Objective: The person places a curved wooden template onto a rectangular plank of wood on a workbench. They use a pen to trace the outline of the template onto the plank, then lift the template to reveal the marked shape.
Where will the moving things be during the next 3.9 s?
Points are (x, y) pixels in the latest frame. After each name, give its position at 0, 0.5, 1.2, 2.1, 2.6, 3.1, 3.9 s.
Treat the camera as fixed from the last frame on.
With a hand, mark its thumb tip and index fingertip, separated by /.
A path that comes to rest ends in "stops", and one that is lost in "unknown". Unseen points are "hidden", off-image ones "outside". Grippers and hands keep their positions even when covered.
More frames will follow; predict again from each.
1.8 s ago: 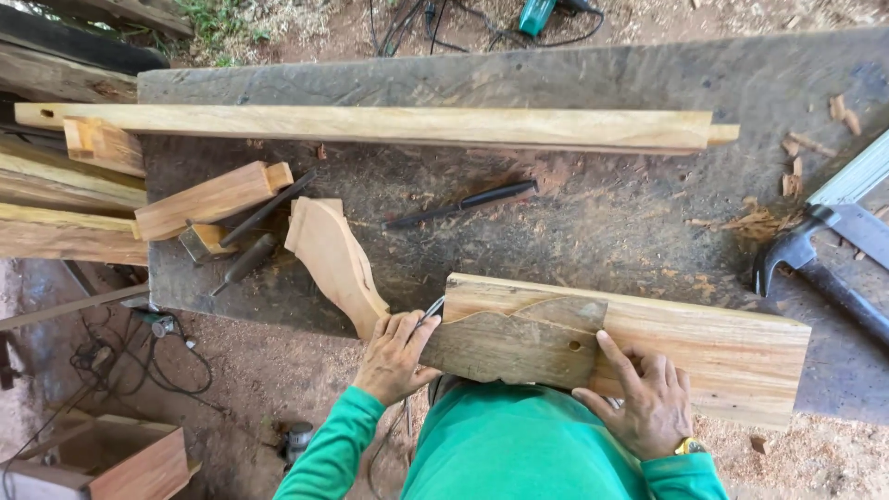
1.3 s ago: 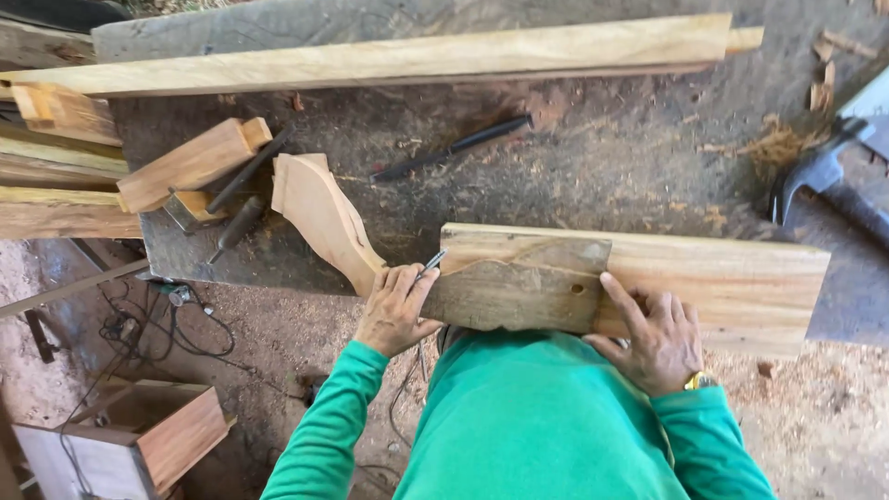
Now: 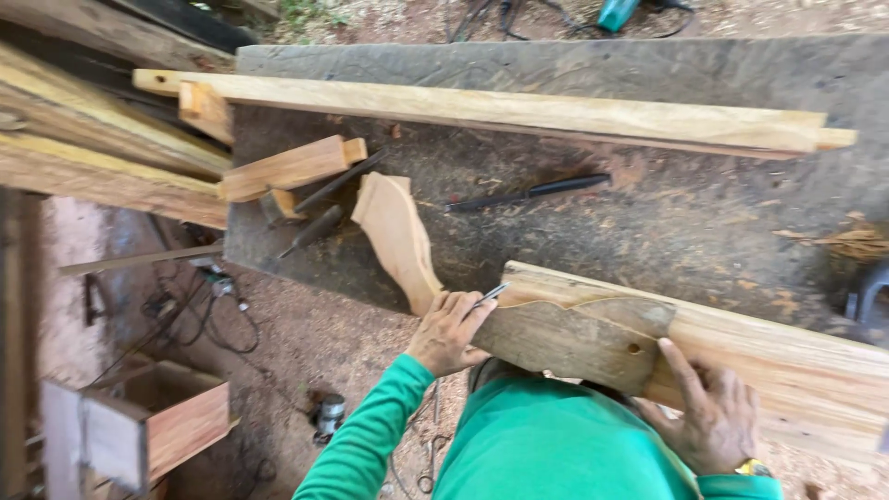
dark curved wooden template: (576, 339) (565, 331) (566, 330) (569, 321) (567, 332) (581, 328) (576, 321)
slim marking pen: (490, 294) (481, 290) (483, 293) (482, 287) (480, 295) (481, 278) (477, 272)

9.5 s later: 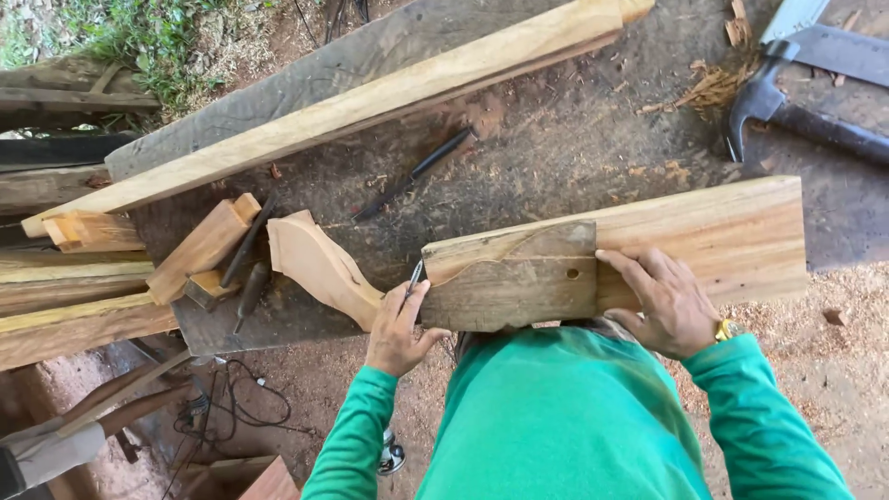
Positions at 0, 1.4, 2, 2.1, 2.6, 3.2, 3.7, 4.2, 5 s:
dark curved wooden template: (514, 283) (508, 290) (527, 286) (529, 292) (528, 297) (525, 285) (521, 290) (527, 301) (522, 288)
slim marking pen: (414, 276) (367, 283) (512, 227) (521, 224) (518, 223) (490, 234) (479, 250) (529, 214) (471, 249)
left hand: (451, 331)/(427, 284) (430, 330)/(391, 275) (522, 225)/(527, 223) (531, 223)/(534, 224) (536, 222)/(534, 221) (508, 235)/(508, 233) (490, 249)/(488, 250) (546, 216)/(547, 214) (483, 249)/(480, 252)
right hand: (605, 315)/(602, 255) (576, 325)/(576, 267) (545, 345)/(529, 290) (546, 346)/(532, 291) (546, 344)/(533, 291) (549, 341)/(529, 285) stops

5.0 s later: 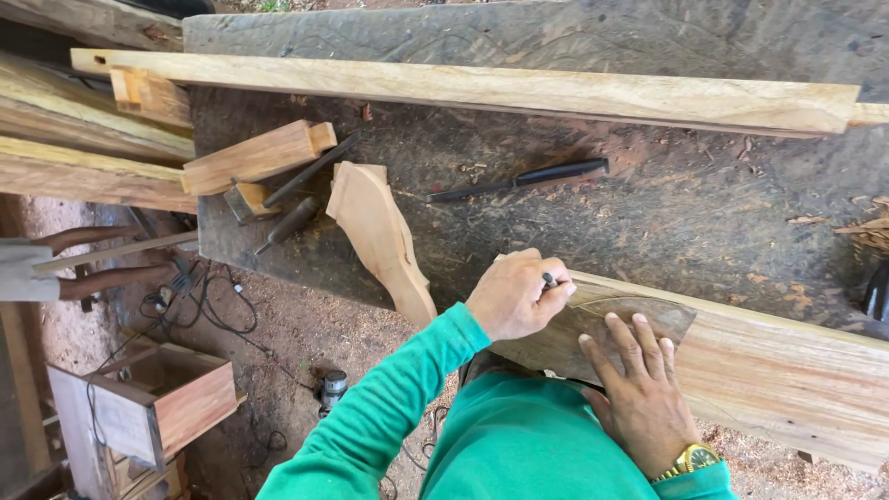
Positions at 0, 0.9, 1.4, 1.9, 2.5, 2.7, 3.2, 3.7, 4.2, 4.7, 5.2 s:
dark curved wooden template: (576, 333) (571, 339) (566, 339) (564, 323) (570, 313) (568, 309) (568, 302) (546, 321) (591, 398) (816, 410) (788, 370)
slim marking pen: (550, 282) (475, 292) (451, 283) (462, 293) (470, 285) (467, 282) (468, 274) (437, 292) (510, 433) (580, 329) (608, 348)
left hand: (565, 288)/(558, 288) (489, 294)/(486, 296) (463, 282)/(459, 289) (471, 304)/(464, 283) (479, 298)/(475, 276) (477, 296)/(475, 276) (476, 288)/(474, 270) (453, 308)/(457, 279) (540, 469)/(561, 421) (586, 343)/(583, 318) (628, 380)/(641, 346)
right hand: (586, 395)/(586, 337) (582, 397)/(586, 341) (582, 395)/(583, 339) (583, 372)/(587, 322) (611, 362)/(590, 313) (614, 364)/(591, 310) (578, 371)/(585, 308) (579, 384)/(614, 325) (562, 397)/(638, 371) (743, 413)/(754, 400) (752, 415)/(735, 452)

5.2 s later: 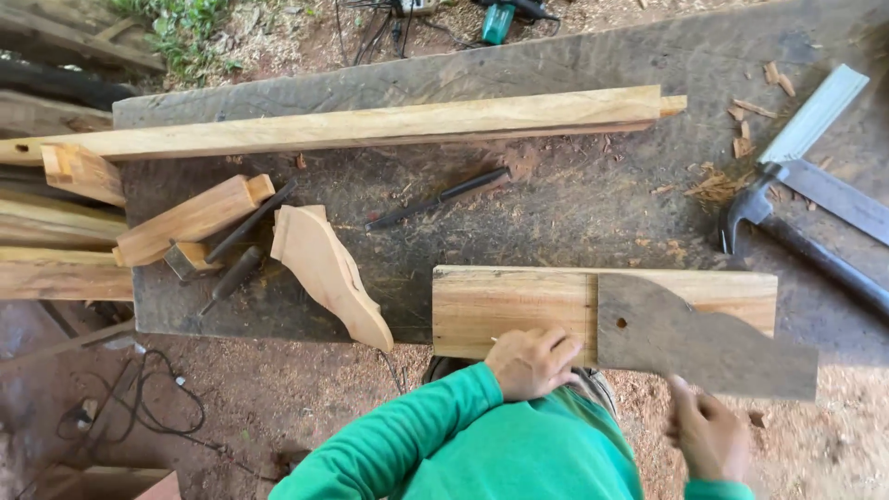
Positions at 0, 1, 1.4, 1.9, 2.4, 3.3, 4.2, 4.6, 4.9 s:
slim marking pen: (549, 348) (603, 373) (603, 377) (596, 374) (588, 371) hidden hidden hidden hidden
left hand: (574, 377)/(577, 343) (603, 375)/(605, 336) (609, 376)/(604, 339) (604, 370)/(599, 335) (600, 369)/(594, 336) (613, 380)/(615, 348) (597, 377)/(592, 345) stops
right hand: (681, 387)/(679, 424) (773, 380)/(823, 363) (776, 372)/(822, 350) (750, 382)/(815, 326) (730, 378)/(812, 326) (729, 401)/(791, 340) (736, 398)/(815, 340) stops

